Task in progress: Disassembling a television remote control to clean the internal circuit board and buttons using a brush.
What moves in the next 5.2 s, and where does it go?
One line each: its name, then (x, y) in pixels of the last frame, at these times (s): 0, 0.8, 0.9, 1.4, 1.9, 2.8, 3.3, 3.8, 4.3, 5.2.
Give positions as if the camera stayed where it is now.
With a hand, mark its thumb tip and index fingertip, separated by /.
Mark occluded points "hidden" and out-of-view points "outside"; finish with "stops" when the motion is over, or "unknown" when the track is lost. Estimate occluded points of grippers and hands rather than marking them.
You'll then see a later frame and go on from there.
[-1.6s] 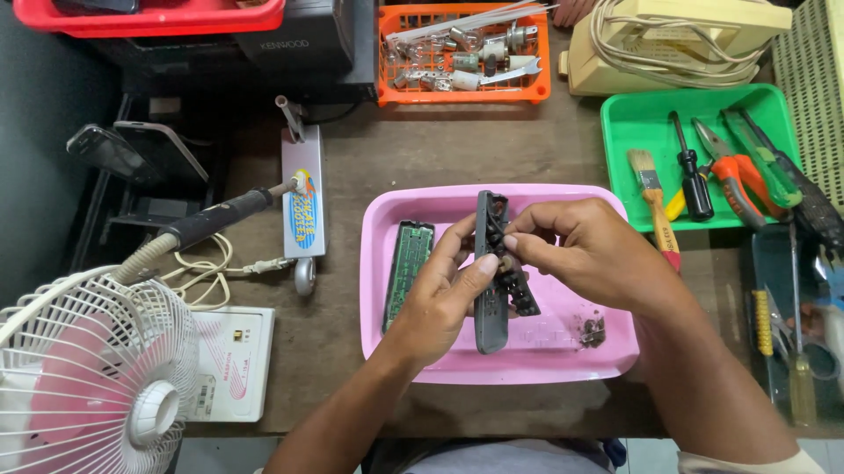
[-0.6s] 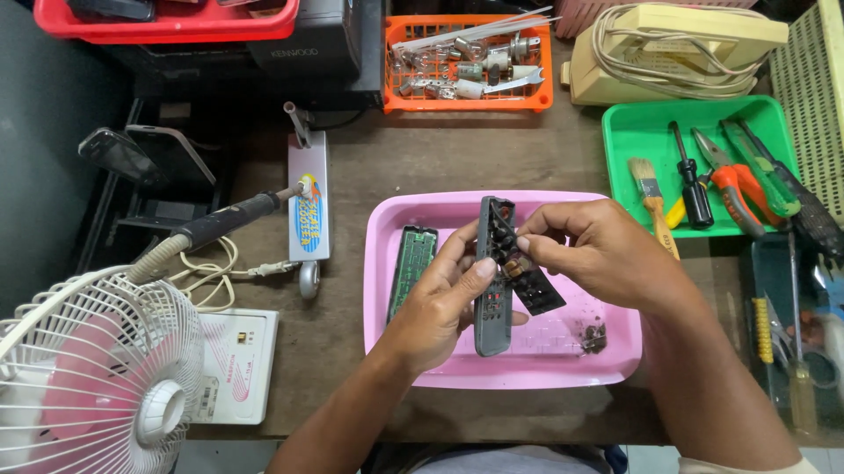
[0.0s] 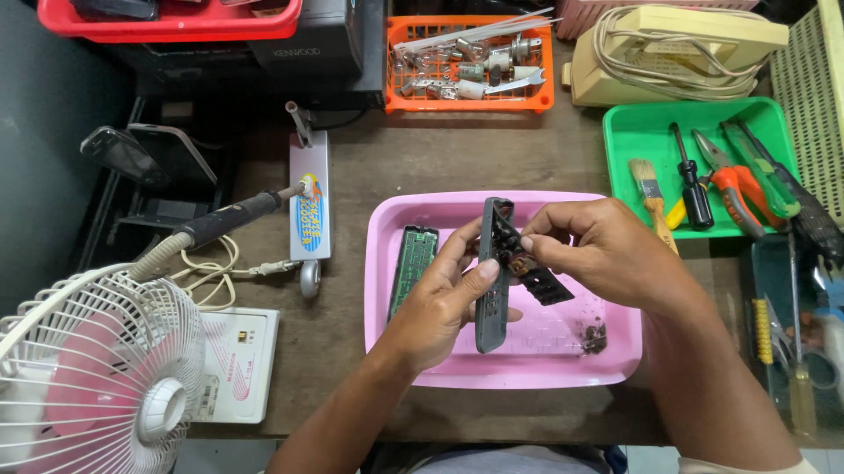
gray remote front casing with button holes: (493, 279) (487, 263) (483, 260) (474, 262) (493, 269) (488, 262) stops
black rubber keypad: (524, 263) (548, 238) (555, 234) (621, 242) (641, 265) (576, 297) (570, 303) (555, 307) (545, 311) (547, 313)
wooden paintbrush with red tip: (657, 216) (657, 216) (657, 216) (657, 216) (657, 216) (657, 216) (669, 212) (756, 239) (714, 262) (695, 307)
left hand: (493, 264)/(496, 218) (480, 247)/(492, 212) (475, 241)/(488, 214) (459, 252)/(460, 210) (475, 256)/(486, 216) (572, 281)/(600, 270) (571, 289)/(587, 276) (560, 290)/(579, 276) (561, 288)/(574, 288) (566, 290)/(593, 283)
right hand: (523, 248)/(520, 259) (561, 224)/(560, 241) (572, 219)/(569, 237) (648, 227)/(645, 242) (671, 254)/(671, 263) (613, 283)/(597, 283) (658, 242)/(687, 231) (765, 233)/(775, 239) (683, 265)/(687, 270) (639, 324)/(635, 307)

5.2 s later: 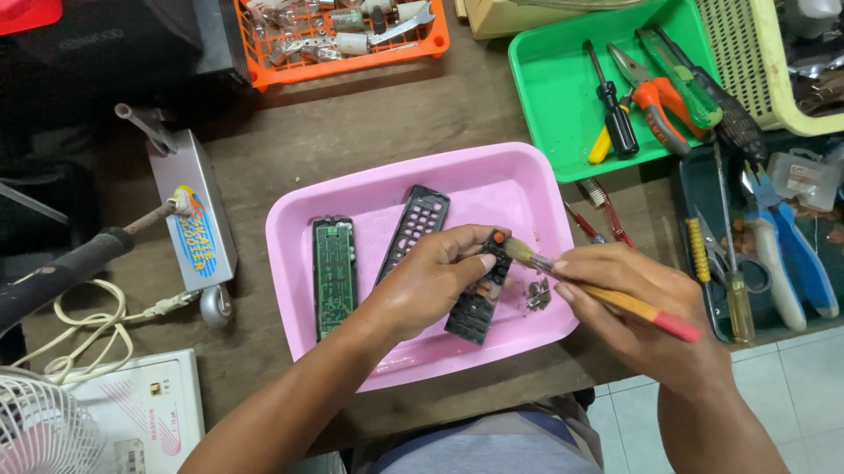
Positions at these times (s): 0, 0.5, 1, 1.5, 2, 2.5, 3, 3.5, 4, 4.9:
black rubber keypad: (480, 288) (484, 290) (491, 297) (493, 299) (489, 296) (490, 295) (490, 297) (498, 295) stops
wooden paintbrush with red tip: (601, 291) (623, 288) (633, 270) (609, 281) (631, 285) (597, 293) (620, 298) (670, 259) (612, 250) (611, 263)
left hand: (495, 260)/(522, 246) (497, 262)/(522, 250) (499, 272)/(525, 259) (504, 273)/(526, 267) (501, 275)/(525, 264) (502, 274)/(527, 264) (502, 275)/(527, 263) (508, 279)/(519, 269) stops
right hand: (568, 289)/(562, 272) (578, 284)/(577, 267) (576, 261)/(576, 245) (567, 269)/(565, 251) (571, 278)/(567, 261) (562, 299)/(553, 283) (574, 302)/(562, 281) (598, 257)/(607, 246) (555, 243)/(568, 241) (550, 250)/(569, 242)

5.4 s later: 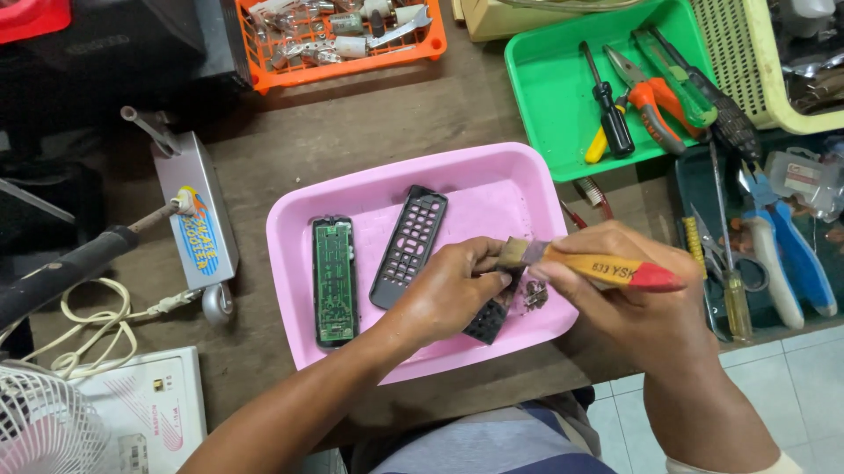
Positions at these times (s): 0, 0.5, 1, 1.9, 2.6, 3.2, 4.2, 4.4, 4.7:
black rubber keypad: (497, 294) (496, 292) (492, 288) (486, 282) (480, 282) (481, 279) (492, 281) stops
wooden paintbrush with red tip: (591, 266) (609, 273) (602, 289) (596, 258) (627, 283) (647, 298) (623, 270) (599, 245) (591, 254)
left hand: (508, 275)/(524, 270) (507, 275)/(525, 258) (502, 270)/(520, 257) (497, 267)/(516, 254) (487, 264)/(502, 246) (484, 275)/(500, 248) (493, 277)/(511, 256) stops
right hand: (538, 268)/(553, 256) (556, 275)/(564, 252) (565, 296)/(556, 269) (561, 271)/(559, 258) (573, 284)/(574, 267) (586, 293)/(592, 270) (567, 276)/(579, 259) (557, 252)/(564, 244) (554, 259)/(562, 253)

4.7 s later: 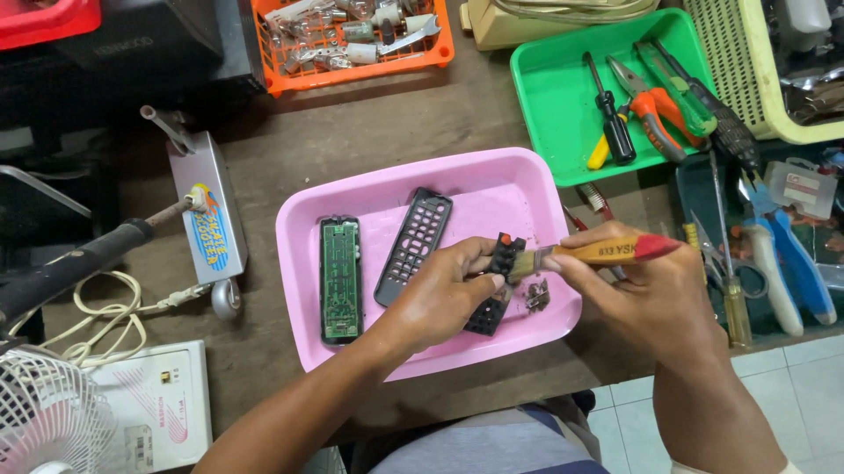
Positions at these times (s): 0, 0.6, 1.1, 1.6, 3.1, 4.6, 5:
wooden paintbrush with red tip: (592, 254) (595, 299) (613, 302) (588, 297) (583, 245) (626, 285) (603, 281)
right hand: (556, 259)/(563, 253) (573, 308)/(561, 291) (580, 309)/(569, 286) (546, 296)/(547, 280) (546, 249)/(562, 243) (588, 295)/(582, 279) (575, 291)/(566, 277)

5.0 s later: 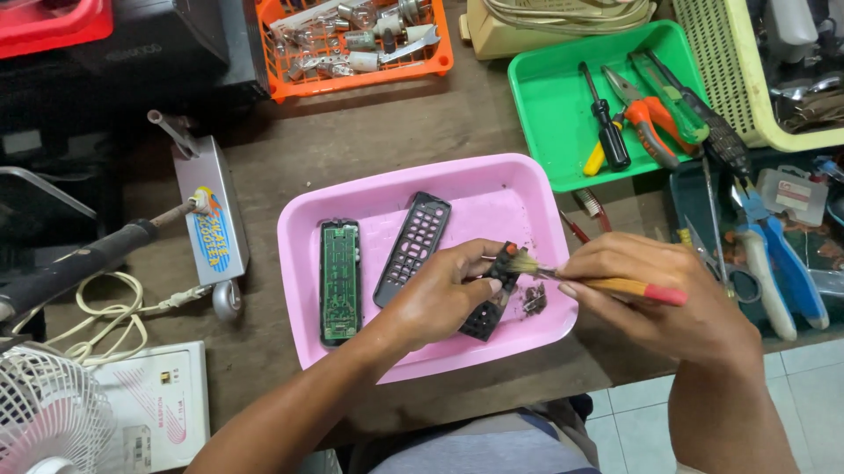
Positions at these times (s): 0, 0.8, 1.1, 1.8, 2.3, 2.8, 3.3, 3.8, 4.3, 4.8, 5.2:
gray remote front casing with button holes: (411, 252) (411, 252) (411, 252) (411, 252) (410, 244) (413, 243) (390, 234) stops
black rubber keypad: (494, 292) (510, 284) (513, 279) (546, 243) (553, 240) (543, 248) (545, 251) (542, 253) (519, 242) (471, 234) (476, 239)
wooden paintbrush with red tip: (597, 282) (609, 216) (569, 226) (618, 233) (625, 232) (607, 239) (611, 242) (607, 240) (596, 210) (565, 214) (570, 221)
left hand: (496, 283)/(518, 254) (508, 280)/(521, 249) (516, 277)/(532, 235) (519, 313)/(502, 322) (433, 258)/(428, 218) (413, 256)/(415, 213) (401, 235)/(386, 188) (403, 224)/(384, 182) (516, 298)/(512, 233) (458, 256)/(454, 219) (471, 264)/(470, 224)
right hand: (571, 292)/(562, 278) (583, 232)/(568, 230) (547, 247)/(565, 256) (587, 241)/(613, 259) (594, 241)/(620, 263) (576, 252)/(601, 263) (583, 255)/(593, 259) (577, 256)/(600, 267) (565, 211)/(552, 221) (538, 212)/(530, 229) (543, 220)/(538, 227)

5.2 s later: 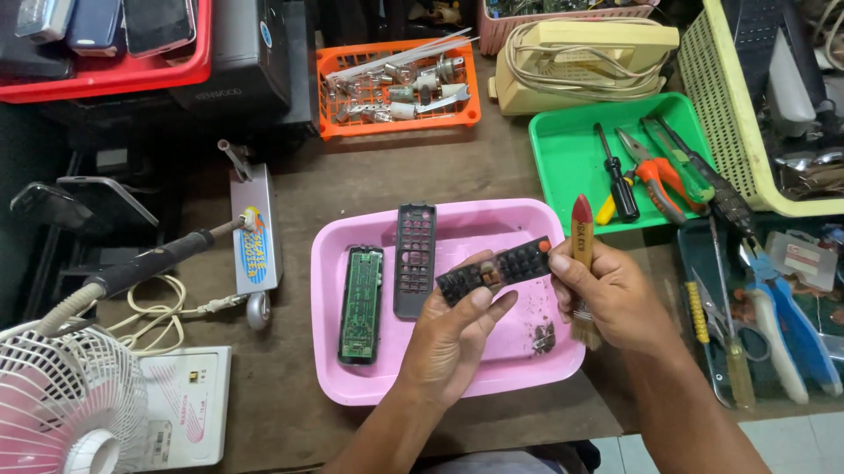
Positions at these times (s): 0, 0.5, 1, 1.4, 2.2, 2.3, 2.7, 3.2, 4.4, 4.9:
black rubber keypad: (493, 271) (503, 281) (506, 289) (504, 285) (504, 286) (503, 285) (509, 287) stops
wooden paintbrush with red tip: (582, 263) (681, 272) (623, 310) (605, 326) (584, 328) (595, 326) (589, 321) (602, 280) (633, 306) (623, 308)
left hand: (487, 292)/(489, 257) (489, 288)/(501, 261) (500, 296)/(511, 267) (496, 295)/(507, 264) (494, 294)/(507, 266) (493, 293)/(505, 266) (496, 294)/(511, 267) (505, 298)/(524, 275) (494, 295)/(514, 280) (489, 294)/(509, 278)
right hand: (556, 260)/(552, 267) (678, 250)/(641, 257) (580, 296)/(591, 276) (566, 312)/(568, 302) (549, 324)/(550, 313) (562, 322)/(563, 315) (554, 317)/(556, 306) (563, 274)/(572, 268) (595, 294)/(602, 283) (588, 302)/(593, 291)

